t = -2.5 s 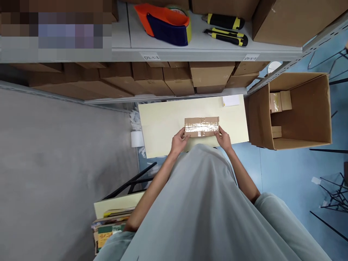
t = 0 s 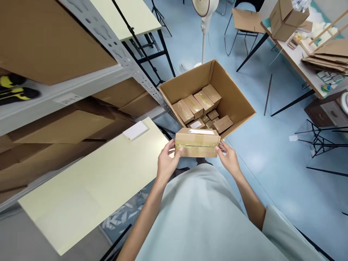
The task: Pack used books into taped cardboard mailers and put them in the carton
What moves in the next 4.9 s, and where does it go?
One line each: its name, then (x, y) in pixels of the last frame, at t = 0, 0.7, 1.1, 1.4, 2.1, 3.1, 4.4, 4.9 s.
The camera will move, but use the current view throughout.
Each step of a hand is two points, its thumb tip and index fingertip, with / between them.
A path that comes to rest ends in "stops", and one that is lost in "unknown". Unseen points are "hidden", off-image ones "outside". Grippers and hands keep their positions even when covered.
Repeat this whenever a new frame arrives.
taped cardboard mailer: (197, 143) (208, 137) (207, 139) (207, 139) (207, 140) (205, 141) hidden (207, 115)
left hand: (181, 147)/(175, 139) (192, 137)/(189, 131) (191, 139)/(190, 135) (191, 141)/(189, 136) (192, 143)/(190, 137) (191, 144)/(188, 139) unknown
right hand: (216, 147)/(217, 138) (223, 139)/(221, 138) (222, 143)/(220, 140) stops

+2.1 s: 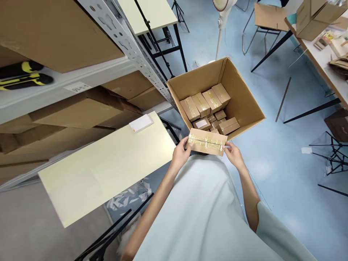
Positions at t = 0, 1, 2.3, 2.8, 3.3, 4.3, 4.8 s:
taped cardboard mailer: (207, 142) (204, 144) hidden (213, 115) (213, 118) hidden hidden

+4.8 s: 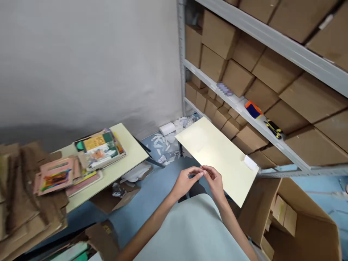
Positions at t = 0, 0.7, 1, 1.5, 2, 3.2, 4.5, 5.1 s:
left hand: (204, 173)/(204, 173) (149, 145)/(154, 149) (116, 153)/(128, 155) (3, 186)/(45, 179) outside outside (93, 170)/(95, 169) (86, 170)/(86, 168)
right hand: (203, 171)/(202, 168) (148, 145)/(149, 149) (117, 152)/(121, 157) outside/(29, 188) outside outside (121, 156)/(122, 156) (108, 154)/(113, 153)

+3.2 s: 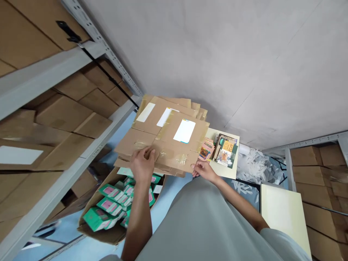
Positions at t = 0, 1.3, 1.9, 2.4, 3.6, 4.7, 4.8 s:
green and yellow paperback book: (226, 152) (228, 153) (226, 150) (227, 150) (231, 155) (303, 232) (309, 238)
left hand: (153, 150)/(151, 146) (222, 164)/(221, 162) (218, 159)/(217, 156) (219, 156)/(218, 155) (218, 158)/(216, 159) (310, 234)/(299, 222) (317, 240)/(305, 227)
right hand: (190, 166)/(195, 172) (234, 168)/(233, 167) (231, 159)/(232, 161) (231, 160)/(233, 161) (235, 162)/(237, 165) outside/(306, 257) outside

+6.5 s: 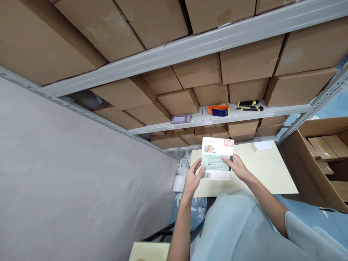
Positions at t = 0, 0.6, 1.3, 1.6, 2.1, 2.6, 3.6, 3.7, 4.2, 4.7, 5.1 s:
green and yellow paperback book: (217, 158) (219, 159) (208, 155) (208, 154) (195, 150) (180, 145) (178, 135) (191, 141) (192, 152) (188, 168) (189, 153)
left hand: (205, 165)/(203, 159) (209, 173)/(212, 168) (215, 183)/(211, 171) (195, 172)/(186, 159) (190, 166)/(192, 159) (189, 170)/(182, 158) (175, 165)/(172, 155) (189, 167)/(185, 156) (176, 164)/(177, 154) (163, 173)/(169, 166) (172, 167)/(169, 159)
right hand: (222, 157)/(216, 157) (224, 157)/(218, 155) (207, 173)/(206, 167) (216, 159)/(211, 157) (204, 150)/(203, 141) (182, 158)/(182, 156) (180, 172)/(178, 148) (179, 170)/(177, 154) (195, 158)/(188, 153) (194, 171)/(184, 168) (195, 154)/(194, 143)

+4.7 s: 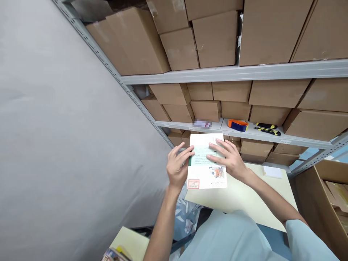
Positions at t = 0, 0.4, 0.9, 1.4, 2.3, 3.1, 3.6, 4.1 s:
green and yellow paperback book: (207, 161) (208, 151) (212, 169) (205, 164) stops
translucent white wrapping sheet: hidden hidden hidden hidden (205, 188) (218, 183) (255, 192) (241, 189)
left hand: (190, 157)/(194, 154) (193, 157)/(192, 150) (201, 161)/(204, 164) (199, 171)/(199, 167) (191, 187)/(192, 187) (201, 186)/(202, 187) (235, 195)/(236, 195) (219, 194)/(220, 190)
right hand: (211, 165)/(205, 159) (214, 153)/(213, 144) (216, 168)/(216, 168) (209, 164)/(210, 166) (219, 185)/(219, 186) (235, 182)/(234, 182) (279, 198)/(279, 199) (266, 194)/(267, 193)

